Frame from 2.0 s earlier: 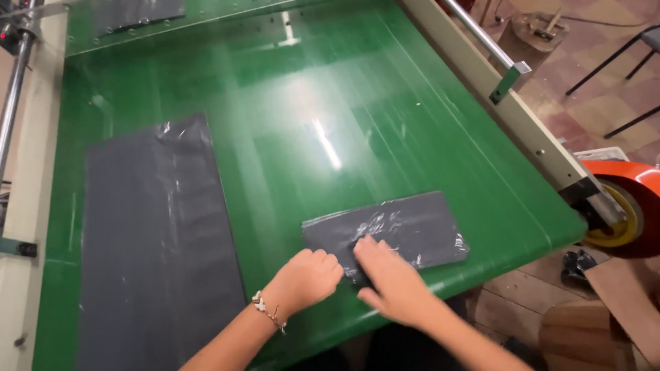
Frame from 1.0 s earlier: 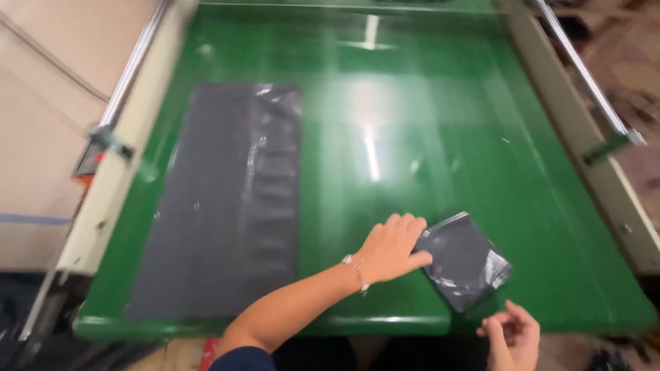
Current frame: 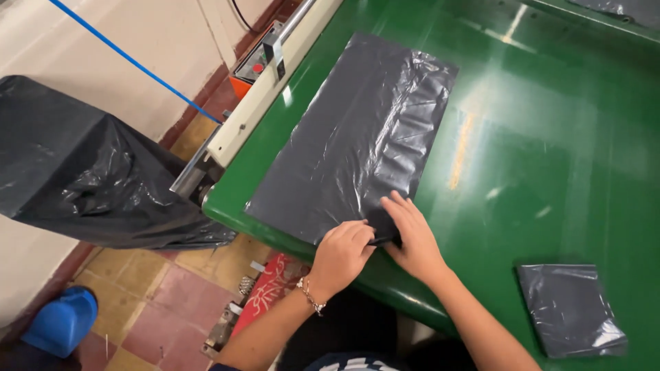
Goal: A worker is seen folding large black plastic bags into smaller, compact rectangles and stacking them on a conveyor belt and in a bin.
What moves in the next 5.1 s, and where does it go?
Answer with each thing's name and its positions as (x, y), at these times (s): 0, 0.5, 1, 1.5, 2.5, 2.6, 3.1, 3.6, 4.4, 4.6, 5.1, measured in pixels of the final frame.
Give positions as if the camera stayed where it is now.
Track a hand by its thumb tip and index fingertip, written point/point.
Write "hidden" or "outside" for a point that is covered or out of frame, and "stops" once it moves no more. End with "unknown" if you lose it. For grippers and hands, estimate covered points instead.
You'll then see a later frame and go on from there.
black plastic bag: (358, 139) (386, 164) (422, 193) (417, 175) (410, 190) (411, 193) (418, 190) (437, 215) (518, 271) (622, 314) (614, 323)
left hand: (375, 249)/(370, 239) (297, 228)/(306, 219) (390, 152)/(396, 146) (374, 122)/(370, 108) (366, 202)/(369, 176) (352, 199)/(362, 171) (370, 206)/(366, 208) (417, 177)/(412, 216) (495, 250)/(486, 236) (580, 272)/(564, 255) (588, 290)/(572, 264)
right hand: (391, 244)/(384, 205) (441, 242)/(422, 239) (495, 213)/(497, 209) (478, 130)/(484, 129) (471, 218)/(467, 214) (468, 222)/(464, 221) (409, 236)/(415, 206) (436, 260)/(430, 249) (513, 289)/(554, 283) (613, 326)/outside (603, 335)/outside

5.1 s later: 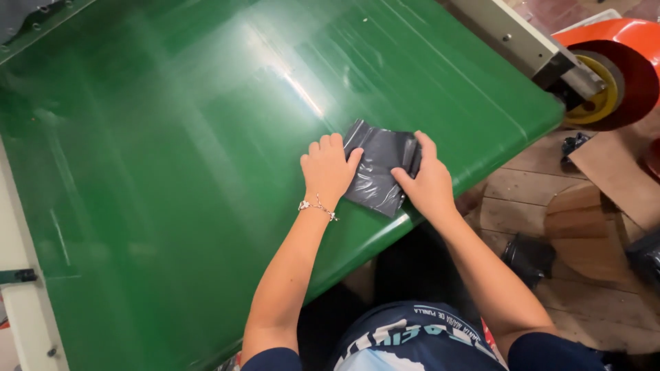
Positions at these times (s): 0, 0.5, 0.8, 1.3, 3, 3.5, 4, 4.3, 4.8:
black plastic bag: (379, 167) (484, 181) outside outside outside outside hidden hidden hidden
black plastic bag: hidden hidden hidden hidden hidden outside outside outside (374, 120)
left hand: (362, 152)/(337, 149) (442, 178)/(435, 164) (397, 300)/(398, 290) (427, 300)/(429, 297) (400, 286)/(393, 285) (401, 289)/(404, 287) (408, 284)/(401, 286) (406, 262)/(397, 233) (395, 250)/(367, 213)
right hand: (393, 173)/(418, 133) (470, 169)/(471, 150) outside outside outside unknown

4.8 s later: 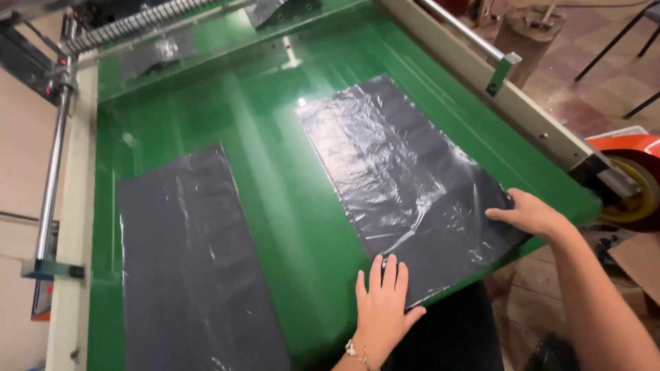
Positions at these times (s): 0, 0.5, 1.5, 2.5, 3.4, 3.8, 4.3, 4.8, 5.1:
black plastic bag: (410, 188) (400, 185) (395, 201) (378, 200) (372, 216) (381, 211) (373, 218) (397, 221) (402, 214)
left hand: (423, 309)/(402, 266) (417, 305)/(390, 262) (375, 313)/(369, 312) (308, 186)/(303, 188) (319, 247)/(323, 216) (366, 219)/(361, 198) (334, 262)/(329, 252) (360, 201)/(362, 226) (375, 211)/(360, 215)
right hand: (486, 210)/(501, 207) (479, 217)/(506, 202) (508, 239)/(491, 221) (406, 147)/(417, 134) (433, 213)/(427, 214) (377, 219)/(373, 195) (403, 222)/(405, 194) (412, 249)/(408, 257) (427, 226)/(418, 226)

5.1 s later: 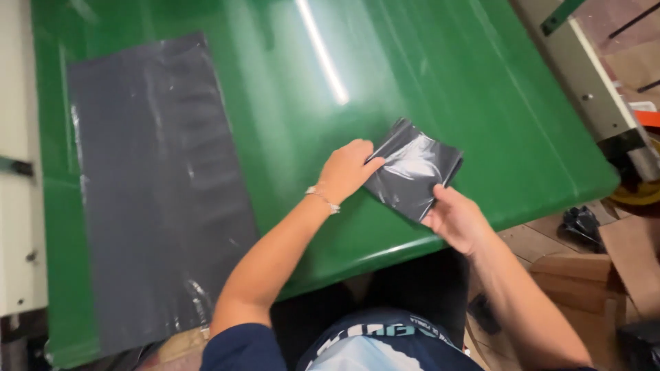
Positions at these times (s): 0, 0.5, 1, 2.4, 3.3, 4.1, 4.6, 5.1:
black plastic bag: (160, 191) (160, 191) (161, 189) (259, 170) (241, 194) (268, 196) (280, 183) (318, 184)
left hand: (383, 161)/(365, 162) (287, 316)/(266, 251) (207, 300)/(194, 282) (144, 152)/(132, 144) (194, 235)/(175, 212) (238, 266)/(225, 271) (245, 178)/(235, 186) (295, 178)/(285, 168)
right hand: (436, 187)/(425, 185) (317, 295)/(300, 251) (238, 264)/(207, 263) (281, 102)/(282, 95) (290, 182)/(288, 181) (255, 264)/(239, 250) (304, 186)/(298, 182) (349, 186)/(380, 153)

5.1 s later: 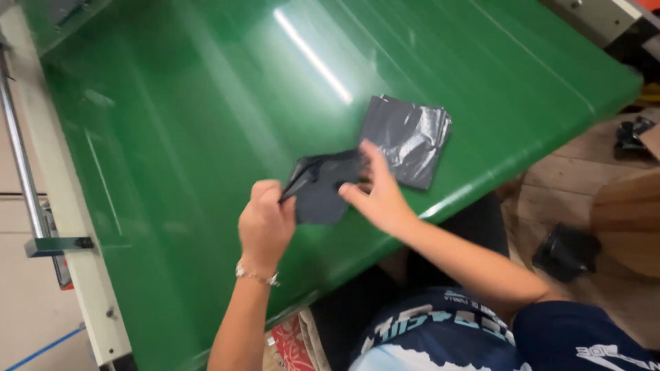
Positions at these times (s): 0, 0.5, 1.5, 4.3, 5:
black plastic bag: (323, 188) (402, 137) outside outside outside
left hand: (292, 192)/(280, 186) (371, 122)/(359, 127) (623, 204)/(633, 190) outside outside
right hand: (342, 184)/(364, 142) (423, 132)/(446, 91) outside outside outside

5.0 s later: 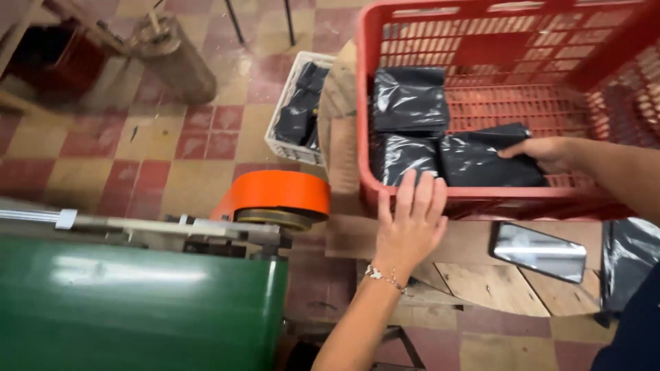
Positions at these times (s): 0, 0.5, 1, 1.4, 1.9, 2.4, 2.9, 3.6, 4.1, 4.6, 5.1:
black plastic bag: hidden outside outside outside outside outside outside outside outside (173, 363) outside
left hand: (436, 210)/(440, 180) (439, 225)/(424, 185) (344, 366)/(347, 344) outside outside outside outside outside outside outside outside

